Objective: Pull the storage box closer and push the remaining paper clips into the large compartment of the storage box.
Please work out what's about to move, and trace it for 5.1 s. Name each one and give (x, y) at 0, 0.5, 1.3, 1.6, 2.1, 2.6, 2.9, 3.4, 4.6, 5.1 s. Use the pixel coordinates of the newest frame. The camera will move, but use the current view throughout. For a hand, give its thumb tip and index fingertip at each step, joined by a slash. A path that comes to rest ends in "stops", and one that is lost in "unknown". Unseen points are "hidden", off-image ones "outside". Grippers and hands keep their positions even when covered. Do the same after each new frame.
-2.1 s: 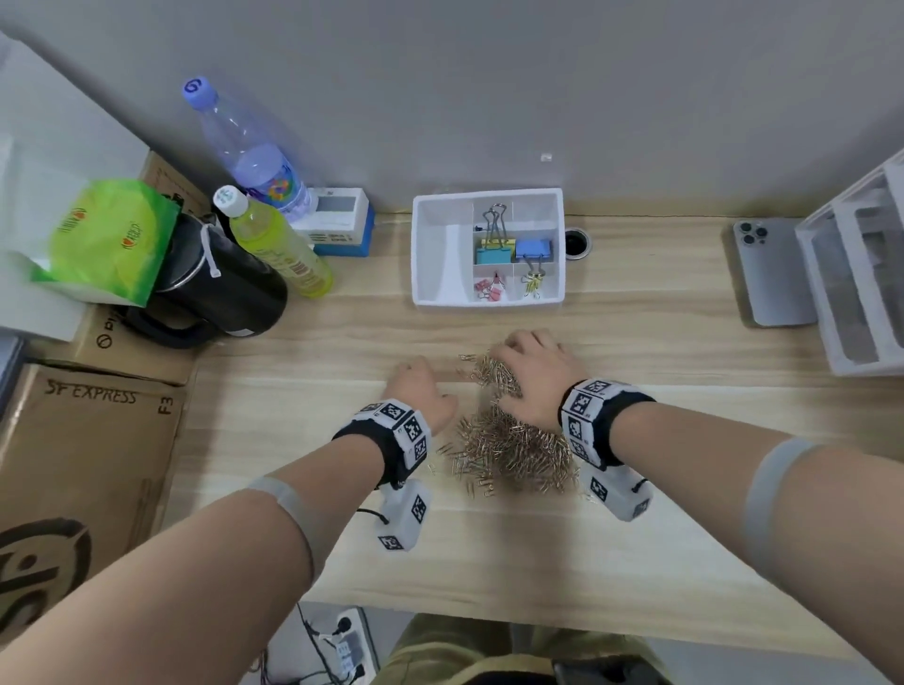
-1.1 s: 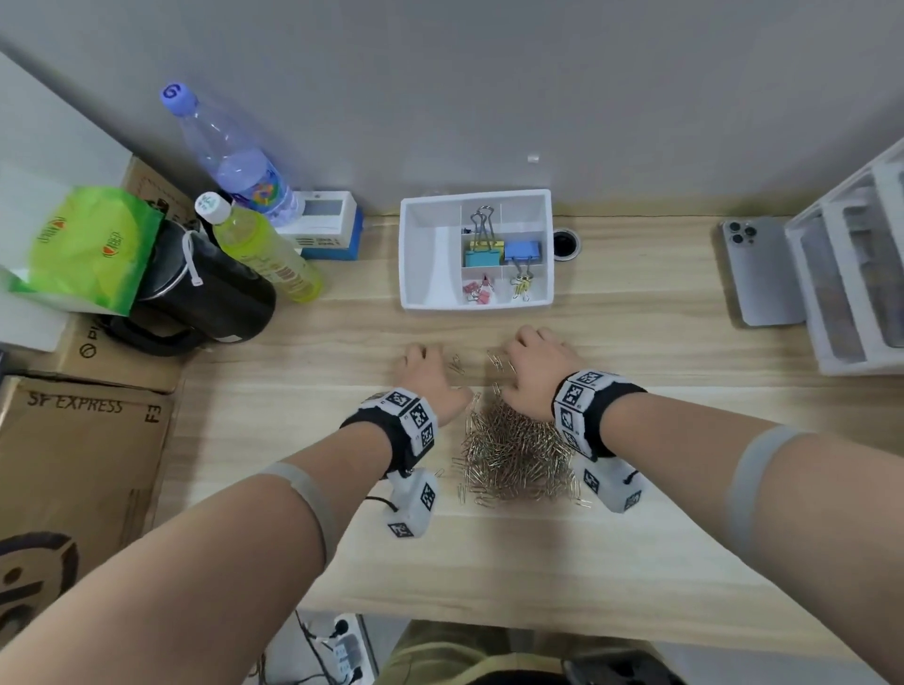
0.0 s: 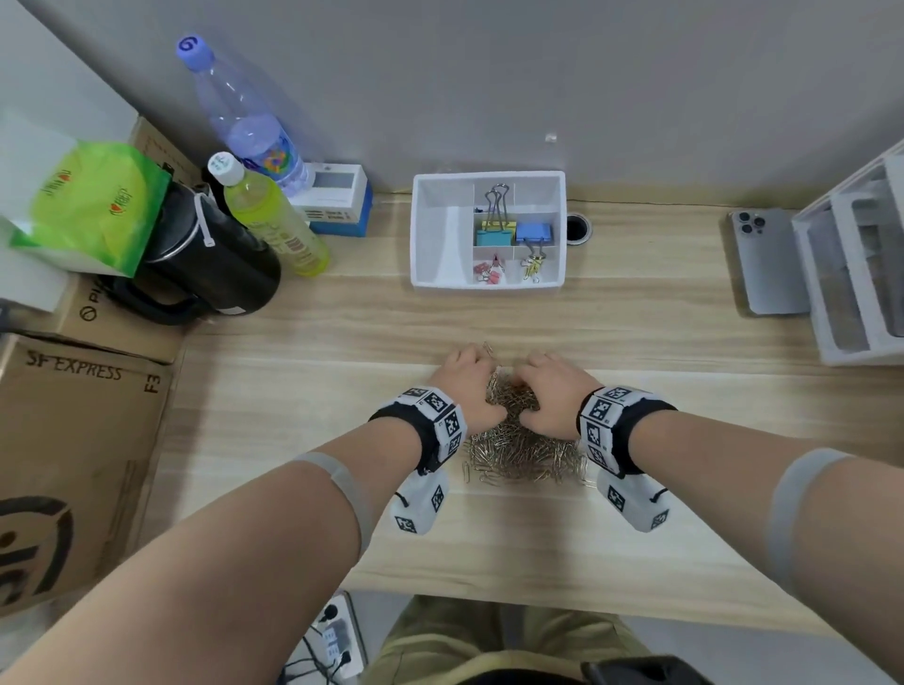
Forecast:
white compartment storage box: (489, 230) (489, 230) (489, 230) (489, 230) (483, 240) (406, 333) (396, 393) (400, 426) (434, 411) (439, 406)
pile of silver paper clips: (517, 435) (510, 443) (514, 445) (513, 447) (513, 447) (513, 447) (513, 447) (513, 447) (546, 456) (553, 464)
left hand: (500, 407)/(491, 365) (443, 417)/(426, 384) (449, 437)/(450, 434) (400, 422)/(401, 423) (399, 389)/(399, 391) (387, 332)/(382, 339) (352, 350)/(342, 361) (352, 412)/(348, 418) (379, 399)/(375, 401) (381, 397)/(382, 401)
right hand: (520, 413)/(511, 381) (484, 402)/(480, 363) (521, 407)/(508, 385) (497, 365)/(486, 317) (478, 339)/(487, 295) (480, 394)/(452, 361) (476, 424)/(448, 397) (495, 440)/(456, 419) (541, 438)/(517, 408) (545, 428)/(529, 418)

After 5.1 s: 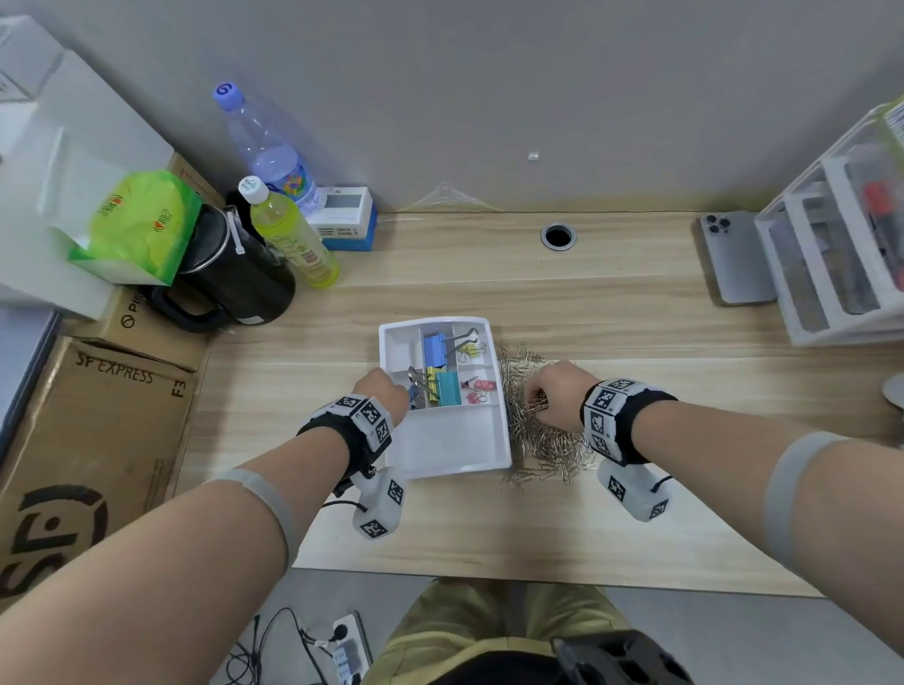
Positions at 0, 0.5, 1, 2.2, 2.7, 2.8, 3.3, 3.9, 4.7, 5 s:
white compartment storage box: (444, 397) (442, 396) (435, 396) (427, 397) (431, 395) (431, 395) (429, 396) (418, 403) (422, 396) (424, 395)
pile of silver paper clips: (545, 424) (528, 415) (528, 415) (522, 425) (530, 430) (531, 430) (538, 407) (523, 441) (530, 447) (533, 446)
left hand: (391, 388)/(391, 393) (391, 388)/(390, 391) (384, 387)/(385, 396) (377, 388)/(374, 392) (381, 389)/(380, 396) (381, 389)/(382, 397) (381, 391)/(382, 400) (366, 392)/(362, 394) (373, 384)/(368, 391) (375, 384)/(370, 392)
right hand: (541, 412)/(526, 405) (470, 442)/(458, 437) (484, 414)/(477, 388) (503, 447)/(493, 408) (515, 436)/(503, 432) (511, 435)/(499, 431) (452, 447)/(430, 443) (499, 393)/(490, 351) (537, 396)/(528, 362) (539, 399)/(527, 388)

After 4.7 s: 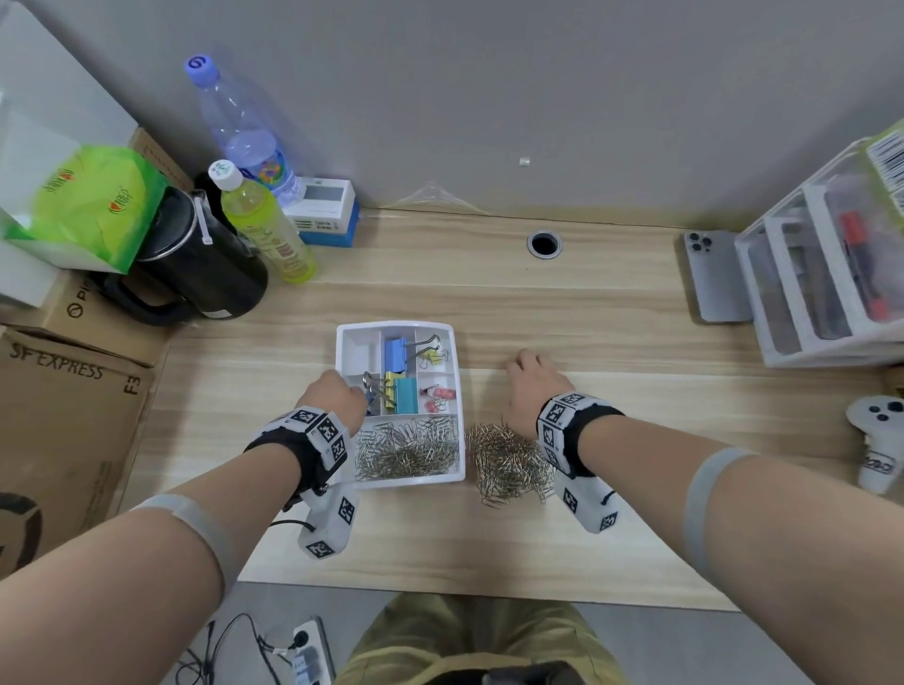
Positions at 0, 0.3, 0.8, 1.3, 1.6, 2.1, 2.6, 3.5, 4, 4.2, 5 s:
pile of silver paper clips: (508, 459) (511, 458) (515, 459) (503, 458) (496, 455) (492, 453) (500, 462) (493, 449) (503, 464) (491, 468) (497, 482)
left hand: (348, 388)/(342, 396) (350, 388)/(344, 396) (348, 390)/(341, 395) (355, 400)/(333, 399) (348, 402)/(337, 401) (350, 401)/(343, 400) (352, 401)/(342, 403) (349, 405)/(347, 408) (341, 402)/(335, 408) stops
right hand: (517, 407)/(509, 371) (519, 410)/(508, 398) (541, 425)/(522, 415) (531, 492)/(505, 419) (497, 497)/(488, 407) (483, 467)/(480, 426) (503, 451)/(490, 443) (426, 458)/(416, 446) (491, 430)/(490, 388) (458, 462)/(457, 415) (476, 466)/(458, 443)

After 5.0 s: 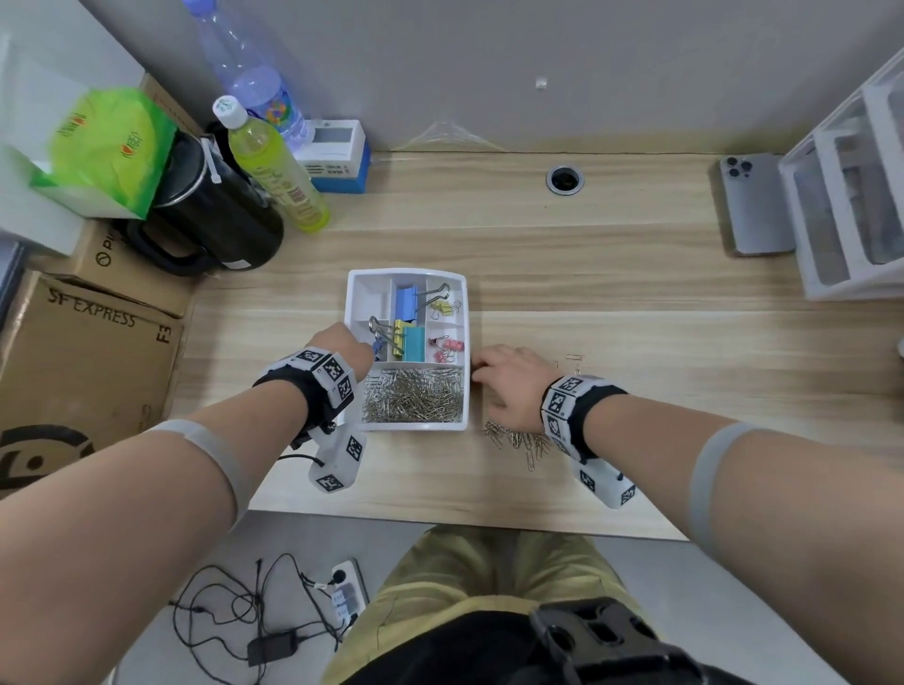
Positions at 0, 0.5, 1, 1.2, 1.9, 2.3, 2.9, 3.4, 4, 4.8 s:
white compartment storage box: (407, 349) (420, 349) (423, 351) (424, 351) (425, 350) (426, 350) (427, 351) (426, 351) (413, 354) (414, 358)
pile of silver paper clips: (514, 421) (538, 412) (536, 407) (535, 408) (516, 407) (518, 408) (522, 410) (520, 410) (518, 409) (531, 428)
left hand: (358, 347)/(353, 350) (370, 348)/(365, 354) (373, 349)/(369, 361) (373, 350)/(371, 362) (372, 351)/(373, 361) (376, 350)/(371, 355) (376, 350)/(371, 353) (377, 350)/(371, 354) (365, 350)/(360, 353) (364, 355)/(358, 358)
right hand: (492, 404)/(475, 384) (548, 384)/(546, 352) (561, 439)/(547, 355) (565, 454)/(540, 359) (499, 437)/(507, 371) (517, 407)/(512, 392) (533, 391)/(523, 385) (440, 391)/(436, 383) (511, 374)/(513, 341) (523, 399)/(523, 393)

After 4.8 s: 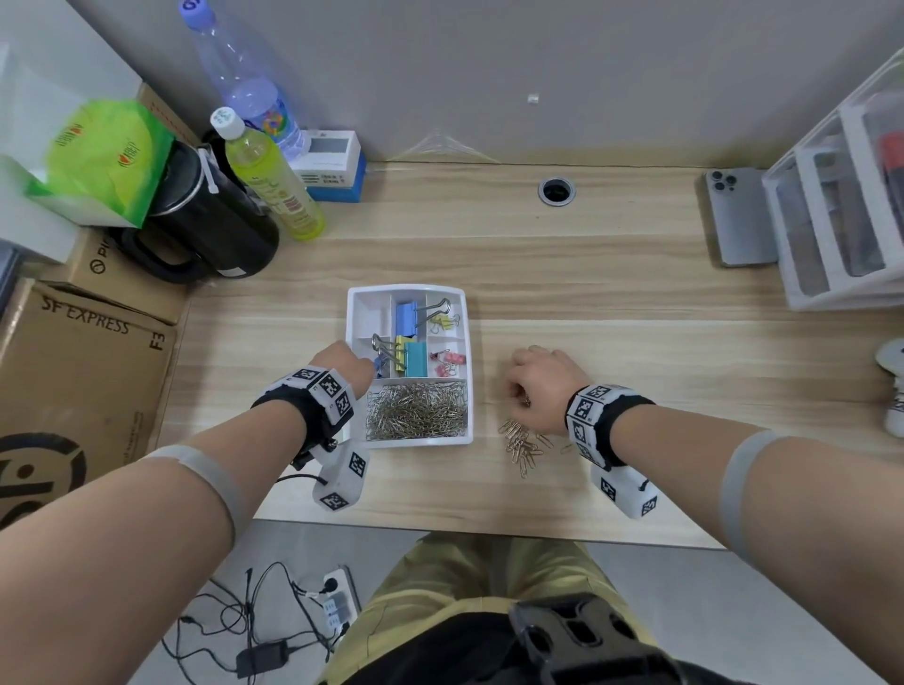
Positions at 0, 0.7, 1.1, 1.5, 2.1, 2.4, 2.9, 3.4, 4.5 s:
pile of silver paper clips: (524, 435) (525, 427) (526, 422) (542, 402) (529, 407) (523, 405) (525, 407) (521, 403) (553, 407)
left hand: (359, 363)/(353, 367) (364, 365)/(362, 374) (366, 366)/(363, 374) (365, 366)/(364, 375) (367, 364)/(363, 369) (371, 363)/(364, 365) (375, 362)/(370, 365) (374, 366)/(371, 371) (375, 366)/(373, 375)
right hand: (516, 407)/(516, 400) (519, 429)/(513, 426) (526, 461)/(508, 442) (558, 445)/(526, 358) (530, 446)/(504, 381) (519, 422)/(507, 396) (530, 405)/(520, 406) (504, 394)/(493, 395) (596, 453)/(570, 361)

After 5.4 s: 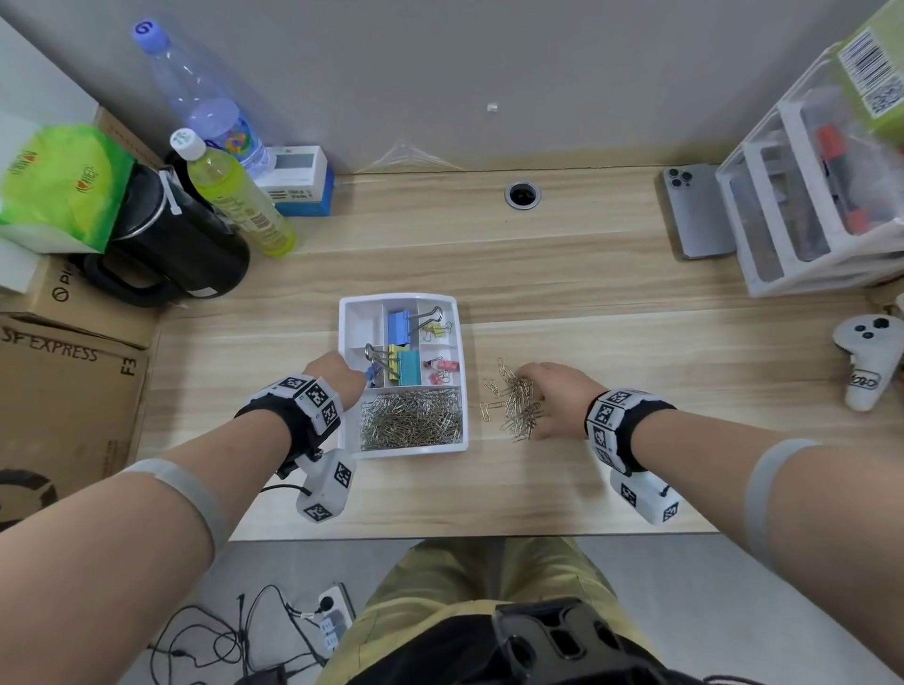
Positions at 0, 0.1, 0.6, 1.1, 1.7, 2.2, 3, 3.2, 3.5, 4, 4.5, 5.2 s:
pile of silver paper clips: (517, 403) (514, 397) (501, 401) (502, 397) (498, 401) (496, 399) (492, 404) (491, 405) (491, 405) (483, 391) stops
right hand: (532, 436)/(518, 372) (524, 427)/(516, 371) (495, 435)/(492, 374) (504, 434)/(501, 374) (501, 422)/(494, 398) (508, 407)/(504, 412) (423, 424)/(416, 424) (449, 392)/(437, 383) (540, 408)/(522, 365) (499, 410)/(489, 373) (477, 429)/(470, 384) (483, 419)/(478, 402)

